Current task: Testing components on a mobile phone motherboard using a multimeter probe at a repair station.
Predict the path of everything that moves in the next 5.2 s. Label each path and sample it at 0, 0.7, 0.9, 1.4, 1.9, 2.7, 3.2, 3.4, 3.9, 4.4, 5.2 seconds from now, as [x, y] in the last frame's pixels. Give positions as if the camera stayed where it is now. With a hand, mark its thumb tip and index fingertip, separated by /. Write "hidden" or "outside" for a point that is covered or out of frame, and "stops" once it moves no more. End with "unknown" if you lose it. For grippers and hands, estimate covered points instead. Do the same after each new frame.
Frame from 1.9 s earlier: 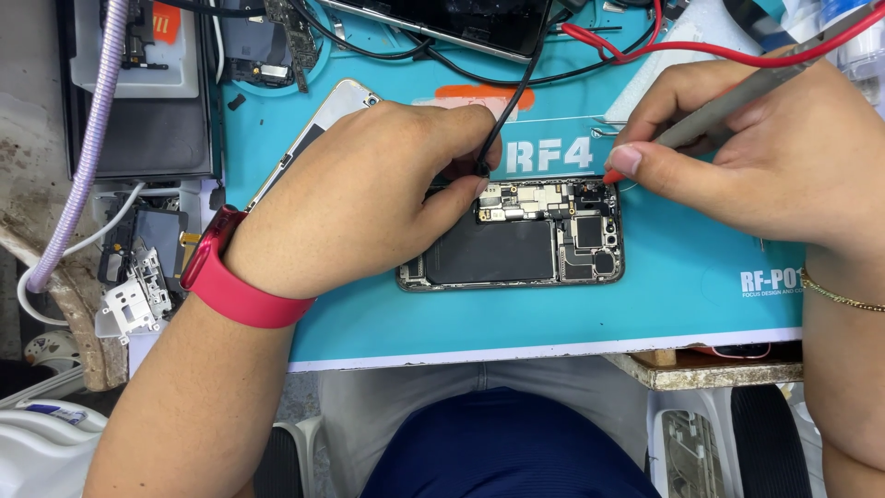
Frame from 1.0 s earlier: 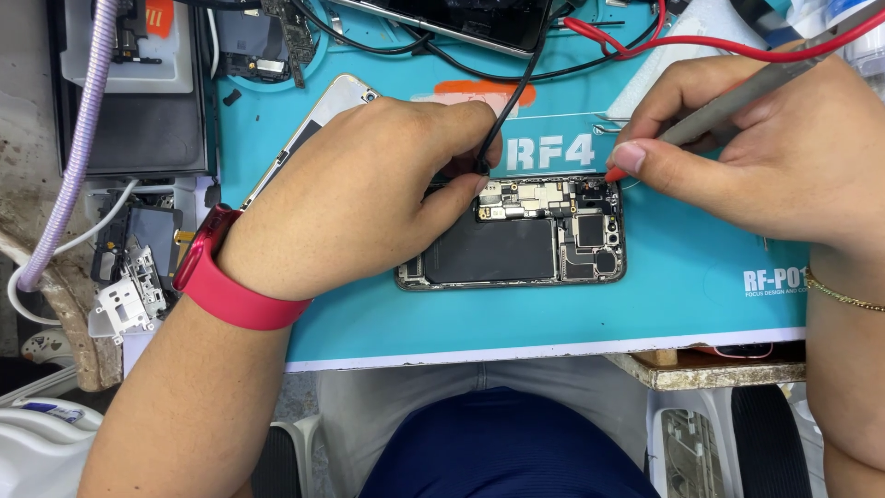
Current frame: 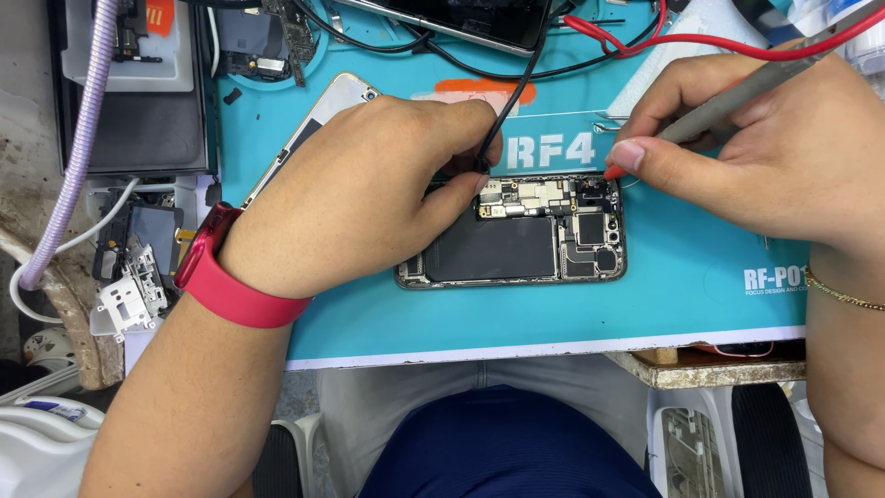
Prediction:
black multimeter probe: [481, 165] [524, 175] stops
left hand: [470, 183]/[469, 172] [514, 187]/[509, 186] [512, 184]/[514, 185] stops

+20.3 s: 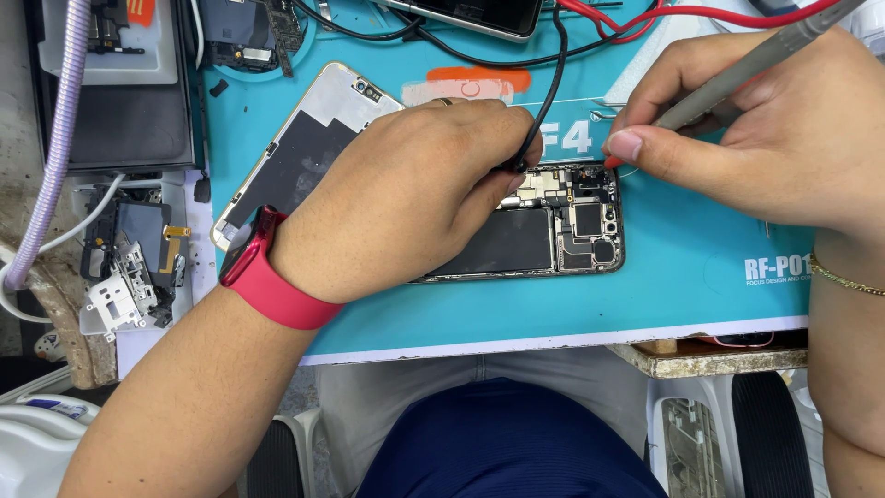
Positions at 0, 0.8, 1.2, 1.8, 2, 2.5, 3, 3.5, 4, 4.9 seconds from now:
gray and red multimeter probe: [726, 82] [725, 83] [742, 85] [718, 121] [705, 130] [687, 141] [684, 143] [684, 141] [687, 140] [664, 161]
black multimeter probe: [517, 165] [517, 165] [515, 166] [517, 164] [517, 164] [515, 164] [515, 164] [484, 168] [484, 178] [486, 178]
left hand: [504, 175]/[509, 172] [502, 174]/[507, 174] [500, 172]/[503, 177] [503, 173]/[502, 175] [503, 172]/[505, 173] [505, 175]/[503, 175] [505, 173]/[503, 176] [482, 181]/[482, 180] [479, 194]/[483, 192] [475, 192]/[480, 192]
right hand: [609, 139]/[630, 142] [605, 137]/[629, 135] [742, 75]/[653, 121] [608, 163]/[603, 160] [598, 167]/[588, 157] [598, 180]/[586, 160] [592, 184]/[587, 166] [594, 180]/[584, 160] [589, 176]/[583, 159] [574, 194]/[565, 172]

